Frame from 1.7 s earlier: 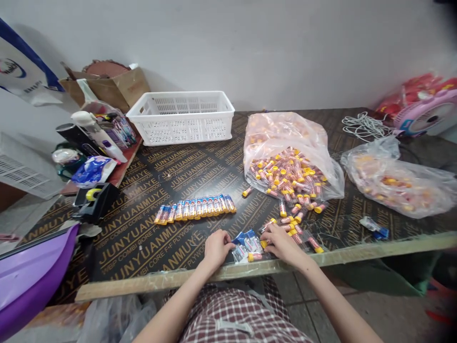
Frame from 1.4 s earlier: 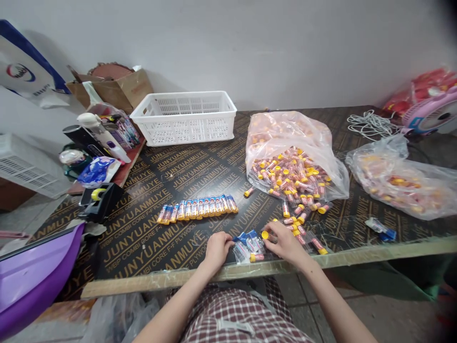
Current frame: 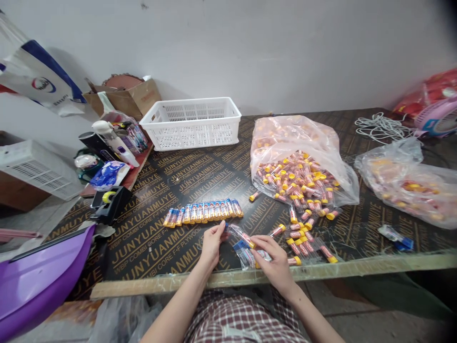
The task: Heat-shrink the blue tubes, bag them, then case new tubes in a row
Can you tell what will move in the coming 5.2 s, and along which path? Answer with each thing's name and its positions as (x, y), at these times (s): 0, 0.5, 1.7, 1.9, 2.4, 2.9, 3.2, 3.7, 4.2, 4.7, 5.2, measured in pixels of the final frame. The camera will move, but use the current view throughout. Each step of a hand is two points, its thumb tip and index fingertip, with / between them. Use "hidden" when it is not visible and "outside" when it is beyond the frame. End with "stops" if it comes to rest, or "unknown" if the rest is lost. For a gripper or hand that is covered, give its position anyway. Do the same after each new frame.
pink tube with yellow cap: (244, 237) (242, 242) (249, 255) (247, 255) (190, 217) (181, 213) stops
blue and clear shrink sleeve: (231, 230) (232, 230) (246, 248) (245, 248) (190, 213) (182, 211) stops
pink tube with yellow cap: (277, 231) (277, 231) (277, 231) (277, 231) (277, 231) (277, 231) (277, 231) (271, 239) (258, 236) (253, 238) (249, 236)
blue and clear shrink sleeve: hidden hidden hidden hidden hidden (241, 252) (245, 252) (245, 252) (235, 235) (228, 229) (226, 230)
left hand: (227, 223)/(228, 229) (237, 230)/(232, 222) (251, 247)/(252, 251) (248, 246)/(249, 250) (199, 213)/(193, 218) (193, 207)/(188, 214) (241, 250)/(237, 247) (239, 249)/(237, 249) (234, 231)/(231, 229) (223, 223)/(223, 226) (221, 223)/(221, 227)
right hand: (255, 250)/(249, 240) (252, 251)/(244, 243) (255, 267)/(248, 234) (254, 266)/(246, 233) (261, 243)/(269, 214) (280, 232)/(280, 218) (277, 236)/(273, 234) (263, 240)/(264, 233) (263, 244)/(259, 235) (260, 248)/(254, 238) (258, 250)/(252, 239)

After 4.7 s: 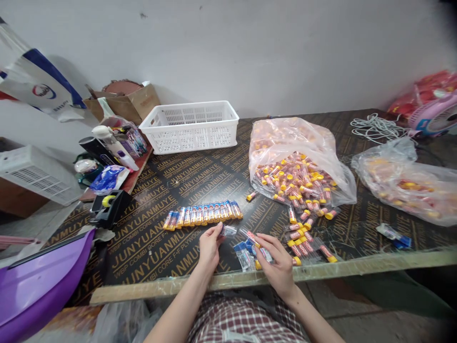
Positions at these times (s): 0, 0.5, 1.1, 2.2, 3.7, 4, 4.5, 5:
pink tube with yellow cap: (252, 238) (248, 237) (241, 242) (247, 256) (243, 254) (239, 251) (172, 220) (168, 220)
blue and clear shrink sleeve: (228, 231) (226, 231) (232, 233) (245, 249) (242, 249) (238, 245) (173, 217) (169, 218)
pink tube with yellow cap: (251, 196) (251, 196) (251, 196) (251, 196) (251, 196) (251, 196) (251, 198) (272, 215)
left hand: (223, 225)/(222, 227) (221, 225)/(221, 229) (234, 231)/(230, 225) (249, 243)/(248, 247) (247, 243)/(246, 247) (241, 239)/(241, 245) (179, 212)/(172, 215) (229, 236)/(225, 237)
right hand: (260, 249)/(254, 238) (257, 250)/(251, 239) (254, 252)/(245, 238) (254, 264)/(246, 231) (251, 264)/(246, 228) (243, 262)/(240, 224) (253, 202)/(247, 199) (269, 219)/(267, 209)

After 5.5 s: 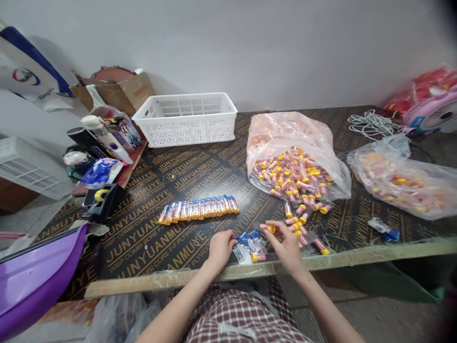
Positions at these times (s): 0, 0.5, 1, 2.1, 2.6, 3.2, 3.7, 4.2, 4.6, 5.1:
pink tube with yellow cap: (268, 228) (259, 229) (255, 230) (240, 230) (237, 238) (242, 249) (243, 249) (188, 220) (163, 215) (163, 214)
blue and clear shrink sleeve: (240, 249) (234, 233) (234, 231) (224, 224) (231, 230) (240, 242) (240, 242) (188, 215) (164, 212) (164, 212)
left hand: (236, 242)/(236, 243) (232, 231)/(224, 227) (230, 230)/(229, 236) (219, 219)/(218, 224) (236, 230)/(233, 224) (244, 240)/(247, 240) (244, 240)/(247, 241) (196, 214)/(193, 218) (166, 205)/(162, 214) (224, 235)/(220, 231)
right hand: (267, 230)/(266, 224) (264, 236)/(262, 227) (260, 237)/(258, 229) (250, 244)/(244, 235) (248, 245)/(245, 226) (251, 258)/(240, 229) (251, 259)/(241, 227) (250, 248)/(256, 214) (258, 240)/(259, 215) (265, 243)/(263, 236)

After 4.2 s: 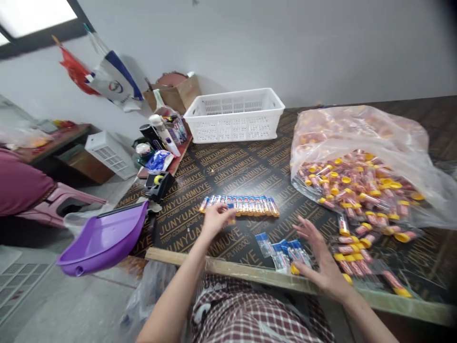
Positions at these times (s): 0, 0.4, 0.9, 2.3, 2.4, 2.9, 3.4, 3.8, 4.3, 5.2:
pink tube with yellow cap: (231, 214) (205, 205) (207, 204) (207, 204) (207, 204) hidden hidden hidden hidden hidden
blue and clear shrink sleeve: (231, 210) (206, 203) (207, 202) (207, 202) (207, 202) hidden hidden hidden hidden hidden
pink tube with yellow cap: (299, 270) (299, 270) (299, 270) (285, 240) (281, 241) (286, 250) (290, 255) (291, 254) (272, 205) (271, 204)
blue and clear shrink sleeve: (264, 244) (264, 244) (268, 244) (265, 223) (269, 228) (285, 241) (289, 247) (290, 246) (270, 200) (270, 201)
left hand: (237, 210)/(232, 213) (208, 197)/(202, 204) (261, 236)/(256, 231) (257, 216)/(256, 221) (260, 218)/(259, 222) (288, 240)/(286, 241) (292, 247)/(291, 248) (293, 247)/(292, 248) (275, 199)/(266, 192) (275, 250)/(270, 247)
right hand: (295, 258)/(306, 223) (305, 251)/(309, 224) (312, 257)/(309, 248) (293, 254)/(287, 240) (291, 256)/(283, 242) (292, 260)/(294, 227) (294, 266)/(292, 229) (295, 267)/(294, 228) (290, 210)/(289, 199) (346, 238)/(341, 237)

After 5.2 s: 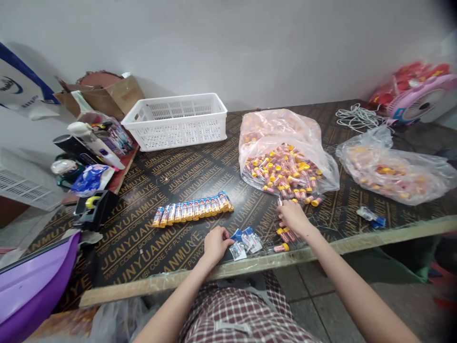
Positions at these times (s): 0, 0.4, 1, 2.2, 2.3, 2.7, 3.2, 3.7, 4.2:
pink tube with yellow cap: (281, 206) (269, 211) (251, 226) (243, 230) (243, 229) (233, 233) (240, 244) (241, 245) (231, 232)
blue and clear shrink sleeve: (236, 248) (236, 245) (227, 230) (219, 222) (220, 222) (226, 226) (238, 238) (239, 239) (229, 228)
left hand: (233, 242)/(228, 241) (229, 239)/(231, 238) (228, 230)/(219, 225) (215, 216)/(218, 223) (215, 217)/(219, 224) (223, 219)/(226, 215) (240, 233)/(243, 236) (241, 234)/(244, 236) (231, 219)/(233, 225)
right hand: (283, 215)/(280, 215) (268, 214)/(264, 213) (256, 231)/(252, 224) (250, 238)/(244, 228) (251, 238)/(245, 227) (246, 241)/(236, 234) (247, 253)/(236, 223) (248, 256)/(239, 223) (247, 250)/(245, 216)

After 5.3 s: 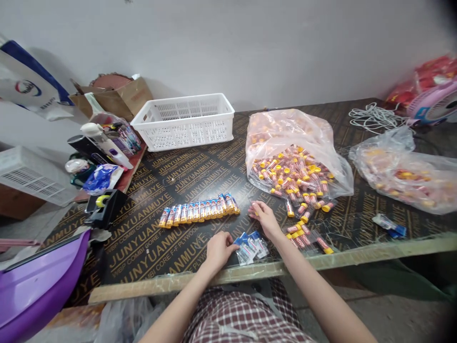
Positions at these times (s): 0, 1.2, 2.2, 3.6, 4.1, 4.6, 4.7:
pink tube with yellow cap: (253, 212) (253, 231) (238, 241) (218, 203) stops
blue and clear shrink sleeve: (241, 249) (226, 225) (233, 232) (217, 199) (217, 201) stops
pink tube with yellow cap: hidden hidden hidden (290, 207) (281, 213) (269, 222) (266, 223)
left hand: (238, 247)/(233, 246) (223, 223)/(221, 224) (233, 228)/(234, 229) (224, 199)/(214, 195) (226, 206)/(221, 210) (237, 245)/(230, 241) (235, 245)/(231, 243)
right hand: (253, 203)/(251, 205) (257, 239)/(254, 230) (247, 249)/(240, 236) (287, 207)/(293, 201) (280, 213)/(278, 207) (266, 223)/(263, 214) (265, 225)/(261, 216)

